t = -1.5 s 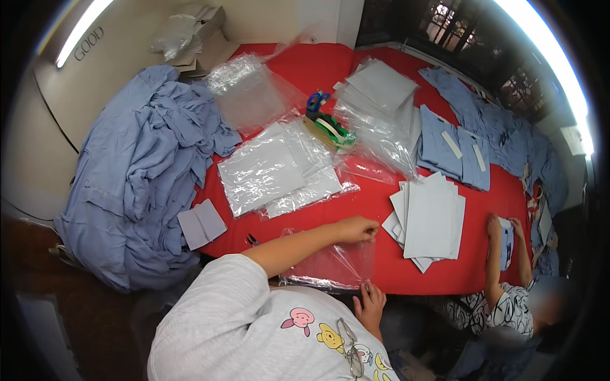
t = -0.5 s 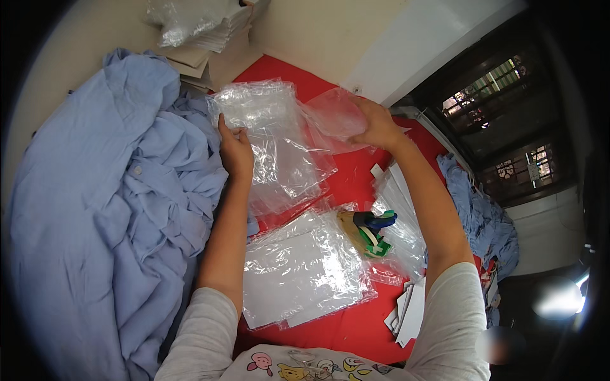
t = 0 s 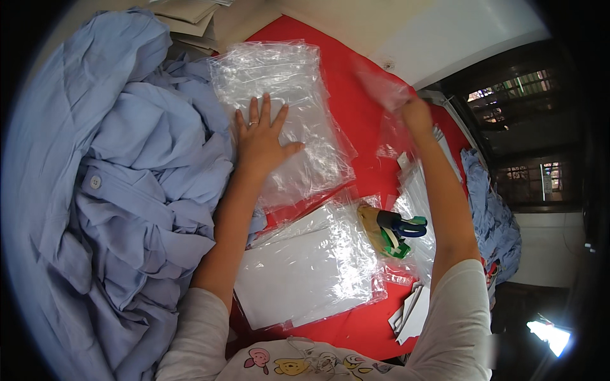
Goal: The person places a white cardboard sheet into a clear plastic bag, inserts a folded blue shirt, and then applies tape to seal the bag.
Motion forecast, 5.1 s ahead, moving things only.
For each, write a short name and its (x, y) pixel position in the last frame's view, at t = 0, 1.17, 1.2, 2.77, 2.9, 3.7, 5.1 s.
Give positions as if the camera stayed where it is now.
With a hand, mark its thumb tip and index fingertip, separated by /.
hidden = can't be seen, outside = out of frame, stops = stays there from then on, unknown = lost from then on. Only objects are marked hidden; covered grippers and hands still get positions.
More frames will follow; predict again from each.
clear plastic bag: (389, 107) (275, 115) (277, 114) (304, 142) stops
clear plastic bag: (305, 274) (305, 274) (305, 274) (332, 299) (336, 322) (339, 336) (343, 339)
white cardboard sheet: (298, 276) (298, 276) (298, 276) (325, 300) (329, 324) (336, 335) (335, 332)
left hand: (298, 138)/(283, 100) (250, 128)/(227, 110) (251, 132)/(227, 111) (310, 314)/(303, 282) (323, 331)/(325, 303) (315, 349)/(337, 327) (344, 330)/(357, 313)
right hand: (400, 103)/(400, 98) (265, 125)/(301, 113) (267, 123)/(303, 110) (369, 302)/(360, 302) (368, 336)/(359, 338) (373, 325)/(376, 316) (352, 360)/(351, 358)

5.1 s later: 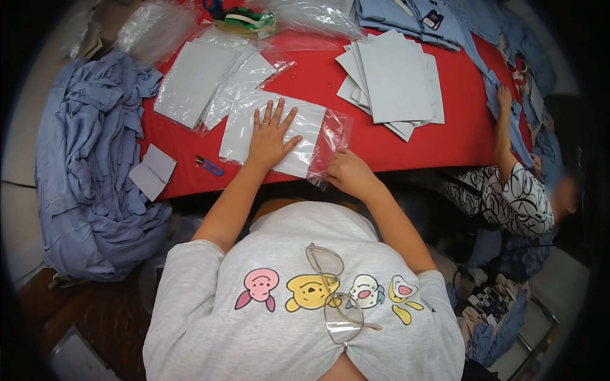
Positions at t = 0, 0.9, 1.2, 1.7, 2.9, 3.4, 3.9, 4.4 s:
clear plastic bag: (283, 137) (283, 137) (284, 136) (287, 136) (271, 146) (153, 32) (145, 34) (153, 29)
white cardboard sheet: (273, 133) (319, 140) (427, 103) (397, 78) stops
clear plastic bag: (194, 82) (194, 82) (194, 82) (194, 82) (194, 82) (194, 82) (205, 88) (210, 95)
white cardboard sheet: (193, 83) (193, 83) (193, 83) (193, 83) (193, 83) (193, 83) (201, 91) (203, 99)
left hand: (300, 137)/(296, 108) (289, 137)/(271, 109) (294, 137)/(278, 109) (326, 160)/(328, 130) (280, 116)/(281, 107) (133, 50)/(130, 53) (136, 60)/(133, 50) (172, 48)/(162, 42)
right hand: (335, 178)/(331, 174) (359, 138)/(367, 145) (459, 141)/(461, 150) (349, 148)/(358, 148) (330, 123)/(345, 101) (267, 98)/(268, 80) (245, 51)/(248, 41) (271, 74)/(273, 75)

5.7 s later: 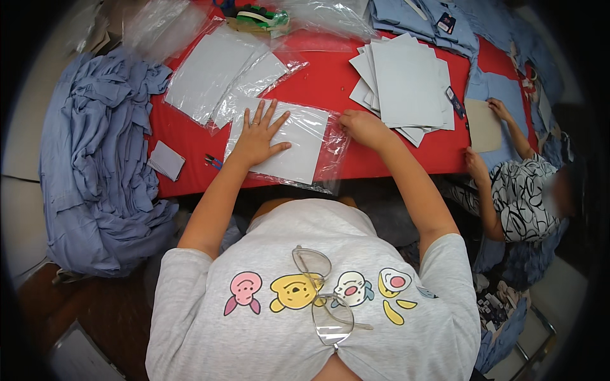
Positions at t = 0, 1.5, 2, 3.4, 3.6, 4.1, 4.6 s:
white cardboard sheet: (277, 141) hidden (280, 139) (410, 78) stops
right hand: (348, 129)/(345, 128) (362, 175)/(357, 173) (334, 128)/(330, 128) (371, 136)/(381, 143) (353, 145)/(360, 142) (341, 147)/(345, 133) (355, 137)/(369, 117)

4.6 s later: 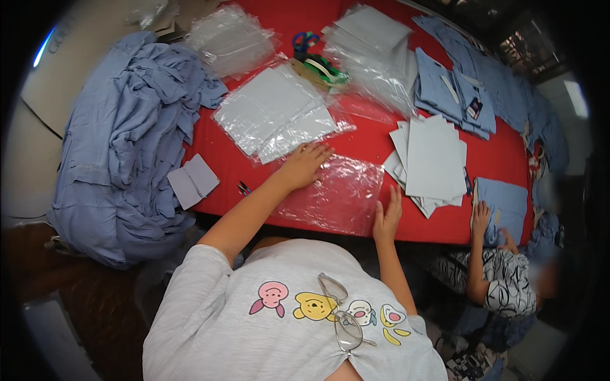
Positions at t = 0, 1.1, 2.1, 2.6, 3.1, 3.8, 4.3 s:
clear plastic bag: (329, 193) (230, 42) stops
clear plastic bag: (262, 110) (262, 110) (273, 130) (278, 141) (276, 141) (290, 147) (324, 183)
white cardboard sheet: (260, 110) (260, 110) (265, 132) (267, 144) (264, 139) (286, 147) (318, 180)
green tape dispenser: (319, 70) (319, 70) (319, 70) (307, 46) (281, 22) (298, 24) (298, 24)
left hand: (320, 174)/(332, 150) (217, 46)/(204, 32) unknown
right hand: (378, 202)/(393, 187) (335, 123)/(334, 110) (319, 105)/(328, 80) (299, 47)/(314, 36) (285, 31)/(285, 17) (343, 155)/(344, 152) (371, 220)/(369, 221)

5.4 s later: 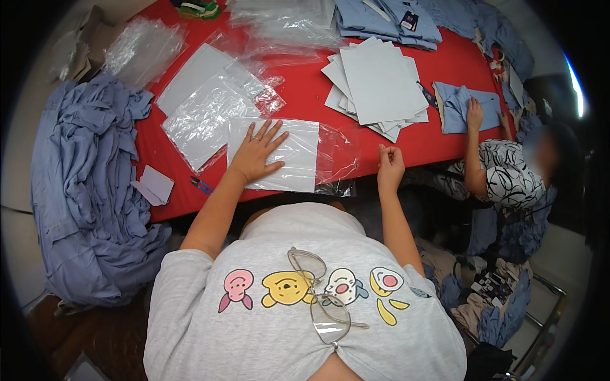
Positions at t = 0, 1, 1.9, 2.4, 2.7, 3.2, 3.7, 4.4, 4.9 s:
clear plastic bag: (291, 156) (301, 146) (282, 158) (348, 164) (337, 168) (346, 169) (345, 183) (333, 215) (319, 201)
white cardboard sheet: (274, 154) (414, 122) (376, 82) stops
folded blue shirt: (367, 14) (367, 14) (367, 14) (367, 14) (367, 14) (364, 17) (302, 105) (299, 149) (299, 149)
left hand: (283, 163)/(288, 132) (277, 158)/(270, 126) (315, 179)/(317, 157) (365, 127)/(378, 134) (336, 14)/(331, 22) (354, 23)/(344, 17) (284, 124)/(277, 112) (325, 222)/(324, 207) (296, 208)/(293, 207)
right hand: (383, 146)/(381, 154) (453, 139)/(452, 139) (344, 179)/(345, 145) (388, 202)/(378, 168) (365, 213)/(365, 191) (367, 217)/(372, 199) (386, 216)/(379, 209) (342, 206)/(337, 201) (346, 184)/(341, 183)

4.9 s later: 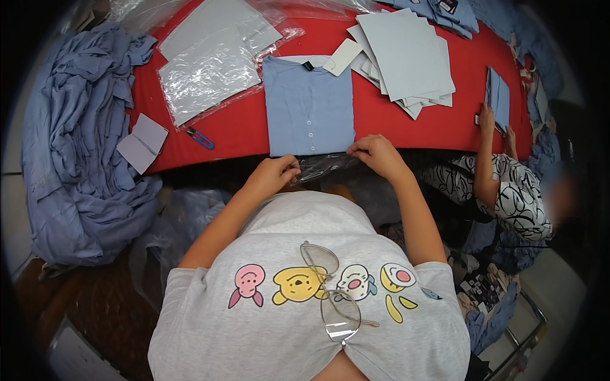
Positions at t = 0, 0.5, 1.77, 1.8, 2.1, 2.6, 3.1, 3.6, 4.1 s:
clear plastic bag: (324, 168) (315, 162) (321, 168) (319, 167) (313, 153) (312, 170) (312, 164) (319, 151) (321, 156)
left hand: (298, 172)/(295, 170) (278, 158)/(275, 161) (280, 163)/(278, 161) (281, 162)/(278, 161) (270, 147)/(265, 147) (267, 164)/(266, 162) (264, 153)/(264, 151) (277, 136)/(274, 132) (280, 146)/(278, 142)
right hand: (356, 155)/(351, 152) (356, 141)/(354, 136) (364, 150)/(366, 147) (364, 147)/(366, 144) (353, 129)/(355, 127) (355, 157)/(356, 154) (356, 156)/(358, 153) (364, 136)/(367, 137) (363, 145)/(366, 146)

